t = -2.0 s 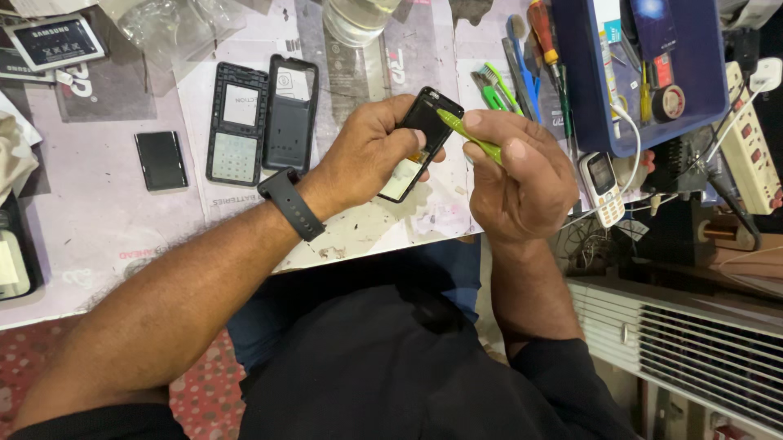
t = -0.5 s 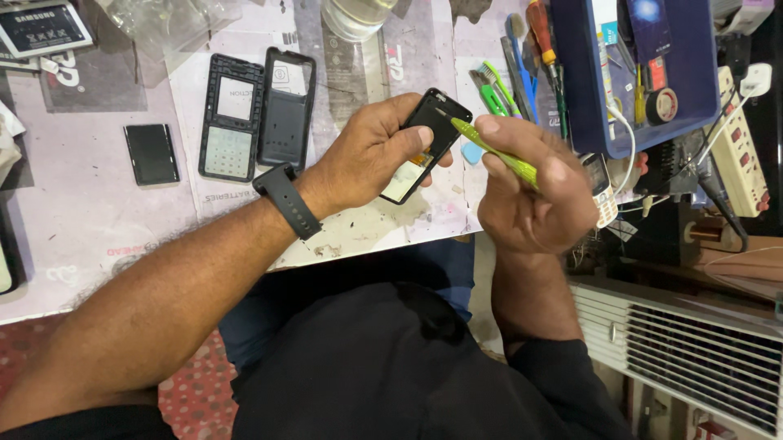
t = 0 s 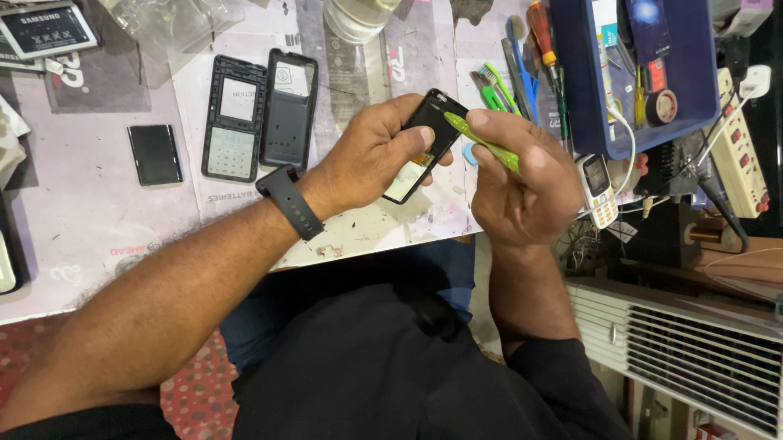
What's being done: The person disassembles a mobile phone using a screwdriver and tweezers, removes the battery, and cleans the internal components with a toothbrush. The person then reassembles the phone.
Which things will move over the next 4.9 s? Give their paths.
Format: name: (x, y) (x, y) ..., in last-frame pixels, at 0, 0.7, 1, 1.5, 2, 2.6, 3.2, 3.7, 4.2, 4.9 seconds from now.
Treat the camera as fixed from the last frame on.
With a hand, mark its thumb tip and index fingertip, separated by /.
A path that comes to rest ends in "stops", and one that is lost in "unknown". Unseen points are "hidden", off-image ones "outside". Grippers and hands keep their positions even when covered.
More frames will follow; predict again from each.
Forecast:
yellow-green precision screwdriver: (488, 145) (476, 129) (476, 128) (478, 130) (482, 124) (493, 124) (478, 120) stops
left hand: (427, 132)/(450, 126) (423, 127)/(437, 131) (422, 127)/(434, 131) (421, 129)/(435, 134) (421, 130)/(434, 133) (420, 129)/(438, 123) (418, 125)/(431, 130) (420, 124)/(436, 125) stops
right hand: (478, 147)/(532, 146) (462, 137)/(505, 132) (471, 130)/(500, 125) (464, 136)/(499, 132) (490, 127)/(506, 119) (482, 126)/(509, 118) (485, 128)/(501, 119) (486, 119)/(510, 113) (477, 128)/(501, 120) (475, 127)/(498, 119)

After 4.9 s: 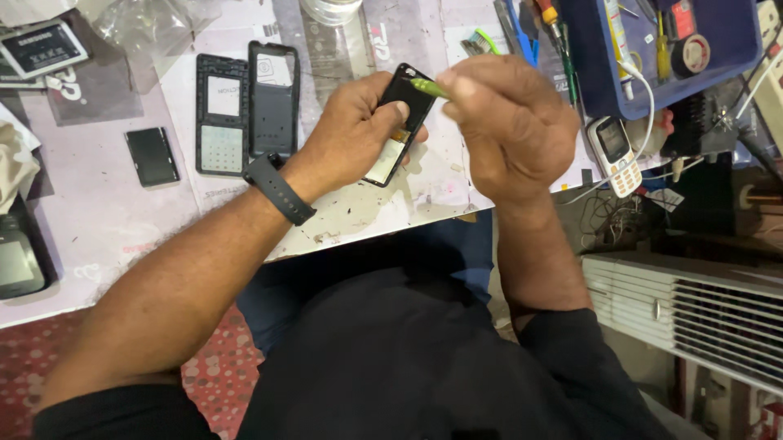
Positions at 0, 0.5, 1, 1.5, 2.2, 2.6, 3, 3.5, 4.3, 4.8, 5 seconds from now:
black opened phone body: (399, 123) (400, 125) (399, 128) (397, 128) (400, 128) (402, 137) (401, 134) (393, 140) stops
yellow-green precision screwdriver: (440, 90) (448, 88) (443, 95) (449, 94) (468, 96) (500, 92) (526, 64) (510, 73) (461, 97) (469, 99) (468, 97)
left hand: (405, 103)/(422, 100) (403, 108)/(420, 107) (402, 110)/(415, 115) (404, 107)/(413, 117) (403, 109)/(416, 113) (411, 117)/(418, 123) (410, 115)/(400, 92) (380, 89)/(374, 77) (331, 160)/(314, 155) (328, 134)/(328, 134) (336, 126)/(332, 131)
right hand: (443, 98)/(455, 86) (451, 96)/(456, 75) (453, 97)/(462, 81) (442, 107)/(461, 83) (480, 109)/(507, 82) (540, 100)/(585, 65) (575, 53)/(597, 15) (553, 65)/(588, 28) (493, 88)/(527, 47) (501, 87)/(535, 49) (500, 88)/(533, 51)

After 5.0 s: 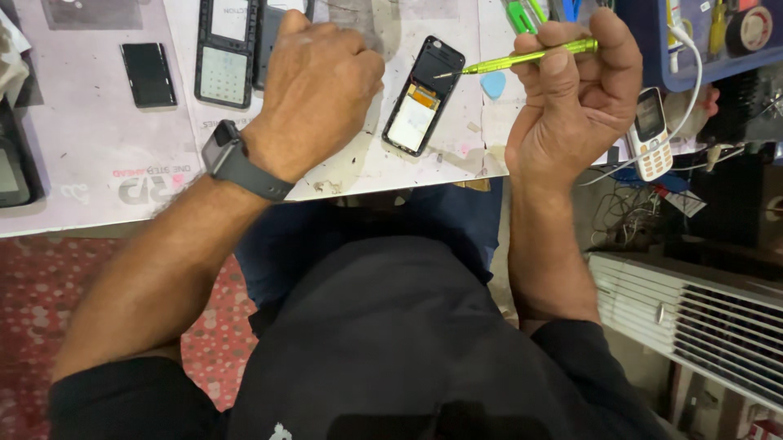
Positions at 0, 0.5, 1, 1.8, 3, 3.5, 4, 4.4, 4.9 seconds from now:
yellow-green precision screwdriver: (521, 59) (511, 60) (454, 64) (459, 29) (525, 67) (524, 66) (510, 77) (499, 58) (506, 50)
left hand: (370, 78)/(364, 83) (303, 52)/(297, 55) (253, 52)/(258, 60) (282, 67)/(279, 78) (441, 157)/(435, 80) (442, 160)/(433, 81) (441, 159)/(435, 78) (439, 161)/(433, 73) (439, 160)/(430, 82)
right hand: (559, 51)/(604, 11) (548, 53)/(590, 13) (489, 57)/(524, 7) (486, 32)/outside (534, 82)/(588, 54) (531, 81)/(582, 50) (522, 82)/(543, 56) (486, 54)/(521, 33) (512, 48)/(528, 24)

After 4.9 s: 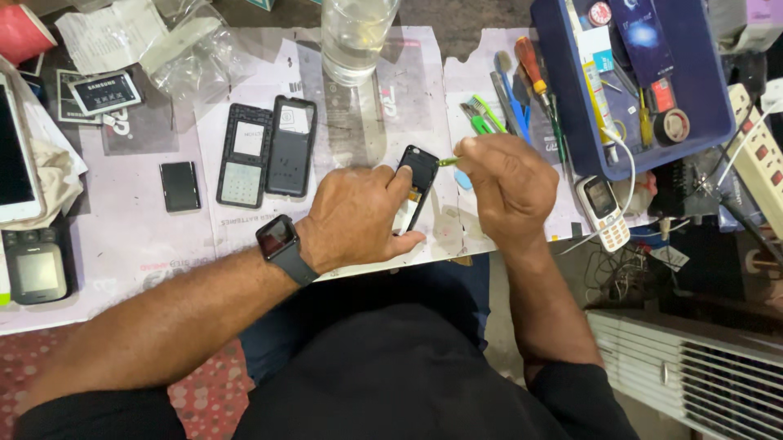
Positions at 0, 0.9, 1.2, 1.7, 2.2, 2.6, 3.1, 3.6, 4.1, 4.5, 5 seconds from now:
left hand: (417, 242)/(404, 180) (417, 235)/(399, 194) (418, 232)/(402, 194) (417, 232)/(400, 190) (416, 231)/(399, 188) (416, 231)/(399, 187) (416, 231)/(399, 187) (414, 231)/(396, 193) (415, 231)/(397, 190) (416, 236)/(395, 190) (412, 186)/(399, 175)
right hand: (461, 156)/(467, 144) (454, 151)/(454, 140) (439, 166)/(451, 151) (455, 160)/(460, 151) (451, 162)/(460, 150) (453, 166)/(459, 153) (442, 173)/(454, 153) (454, 160)/(459, 147) (450, 165)/(456, 149) (469, 160)/(482, 142) (465, 168)/(486, 148)

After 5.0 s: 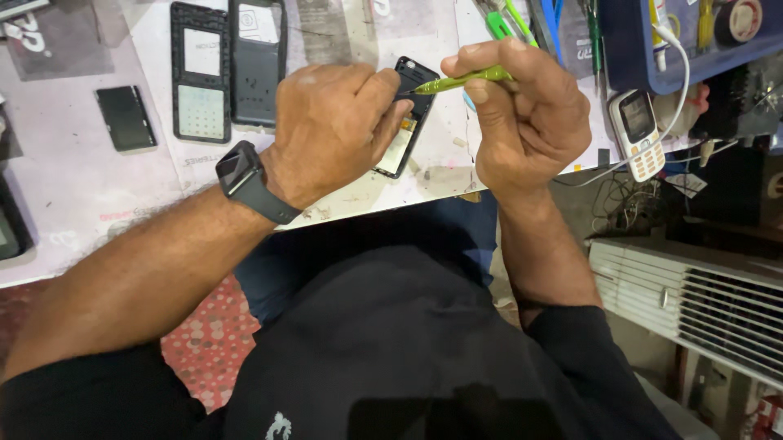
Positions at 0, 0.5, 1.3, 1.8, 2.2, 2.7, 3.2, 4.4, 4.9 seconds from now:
yellow-green precision screwdriver: (459, 81) (513, 64) (459, 98) (451, 98) (442, 91) (454, 94) (449, 111) (433, 102) (438, 98)
left hand: (406, 107)/(389, 92) (251, 75)/(249, 86) (408, 161)/(389, 101) (408, 164)/(389, 103) (411, 167)/(385, 112) (412, 169)/(389, 112) (410, 168)/(386, 109) (412, 164)/(390, 104) (406, 160)/(387, 104)
right hand: (477, 79)/(512, 46) (535, 74)/(595, 30) (466, 101)/(507, 80) (451, 94)/(480, 78) (438, 84)/(470, 68) (457, 91)/(492, 73) (463, 106)/(485, 100) (423, 115)/(435, 90) (435, 106)/(451, 81)

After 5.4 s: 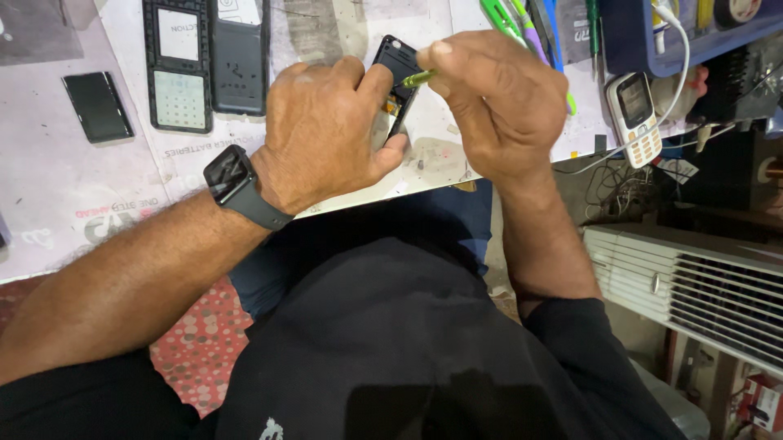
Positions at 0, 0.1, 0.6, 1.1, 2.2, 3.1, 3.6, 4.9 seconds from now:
yellow-green precision screwdriver: (426, 77) (418, 81) (428, 76) (424, 82) (427, 76) (429, 82) (449, 74) (525, 81)
left hand: (400, 139)/(375, 95) (399, 139)/(375, 94) (401, 143)/(376, 97) (400, 143)/(375, 97) (402, 144)/(376, 95) (400, 147)/(376, 95) (405, 142)/(377, 88) (309, 72)/(299, 43)
right hand: (419, 78)/(433, 49) (412, 96)/(431, 66) (421, 81)/(441, 52) (425, 87)/(431, 60) (428, 75)/(436, 49) (422, 91)/(443, 61) (462, 69)/(475, 41) (545, 86)/(593, 52)

